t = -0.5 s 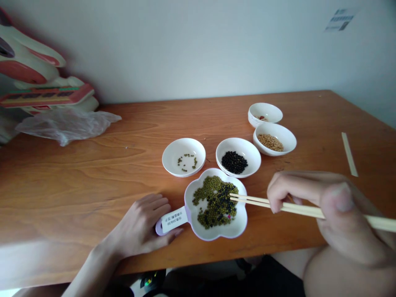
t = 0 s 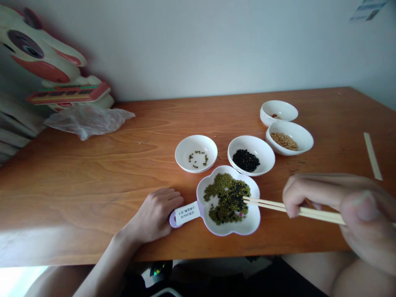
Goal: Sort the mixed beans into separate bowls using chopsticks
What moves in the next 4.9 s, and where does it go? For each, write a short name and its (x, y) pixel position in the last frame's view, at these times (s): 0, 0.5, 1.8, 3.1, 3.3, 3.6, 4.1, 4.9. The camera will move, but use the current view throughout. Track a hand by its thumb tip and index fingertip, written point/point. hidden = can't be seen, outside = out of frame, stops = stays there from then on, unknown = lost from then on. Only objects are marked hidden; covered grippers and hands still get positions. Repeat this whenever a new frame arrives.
pair of wooden chopsticks: (341, 215) (340, 218) (324, 206) (329, 206) (333, 206) (336, 206) (332, 206) (335, 208)

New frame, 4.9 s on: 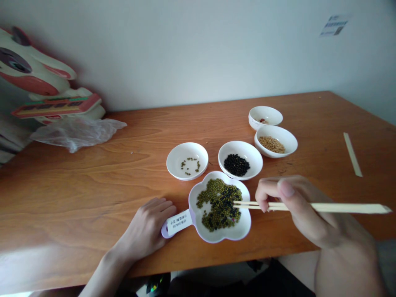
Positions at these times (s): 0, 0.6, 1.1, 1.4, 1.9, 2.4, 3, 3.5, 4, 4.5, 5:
pair of wooden chopsticks: (311, 207) (312, 209) (312, 209) (312, 209) (314, 210) (325, 177) (307, 214) (294, 209) (290, 206) stops
right hand: (277, 187)/(268, 212) (276, 188)/(270, 215) (274, 186)/(273, 215) (273, 186)/(273, 214) (279, 186)/(275, 216) outside/(324, 185) (317, 194)/(285, 219) (274, 188)/(262, 212) (262, 186)/(255, 208) (270, 184)/(259, 208) (266, 186)/(256, 208)

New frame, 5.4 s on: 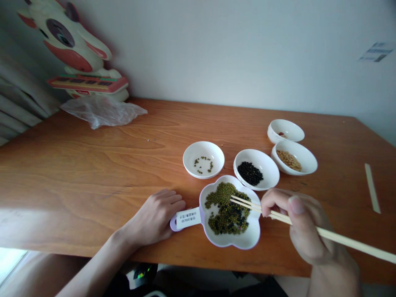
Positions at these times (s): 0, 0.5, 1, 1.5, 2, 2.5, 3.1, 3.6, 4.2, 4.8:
pair of wooden chopsticks: (314, 229) (319, 232) (316, 231) (318, 230) (321, 232) (316, 229) (311, 227) (310, 226) (308, 225) (311, 227)
right hand: (287, 202)/(271, 222) (304, 207)/(277, 225) (295, 206)/(274, 225) (301, 206)/(275, 226) (309, 210)/(277, 227) (299, 206)/(274, 224) (298, 205)/(270, 223) (299, 205)/(270, 222) (295, 202)/(267, 221) (300, 204)/(270, 221)

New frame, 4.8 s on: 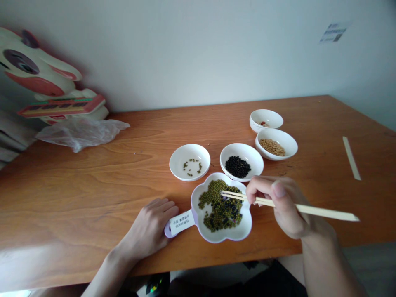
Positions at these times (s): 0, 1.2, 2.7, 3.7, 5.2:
pair of wooden chopsticks: (288, 206) (293, 207) (293, 201) (288, 202) (329, 195)
right hand: (273, 188)/(257, 209) (268, 186)/(257, 208) (277, 182)/(261, 203) (273, 185)/(259, 204) outside/(300, 193)

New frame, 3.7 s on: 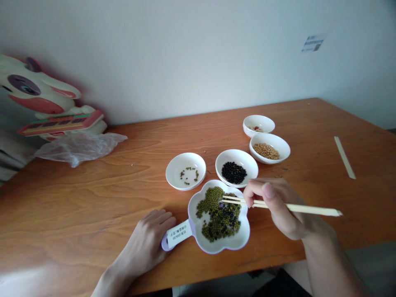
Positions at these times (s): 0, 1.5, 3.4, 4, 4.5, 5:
pair of wooden chopsticks: (280, 206) (315, 197) hidden (281, 226) (286, 231) (282, 233)
left hand: (174, 230)/(169, 241) (175, 229)/(170, 240) (179, 229)/(175, 235) (177, 221)/(172, 231) (174, 226)/(166, 238) (174, 221)/(163, 237)
right hand: (264, 190)/(254, 210) (379, 187)/(290, 197) unknown

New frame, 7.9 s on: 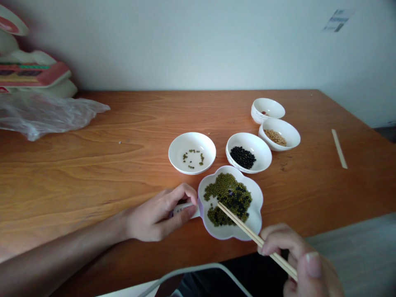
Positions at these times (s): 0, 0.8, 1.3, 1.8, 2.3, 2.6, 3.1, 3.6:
pair of wooden chopsticks: hidden (256, 243) (255, 247) (262, 250) (275, 243) (286, 246) (286, 248) (287, 250)

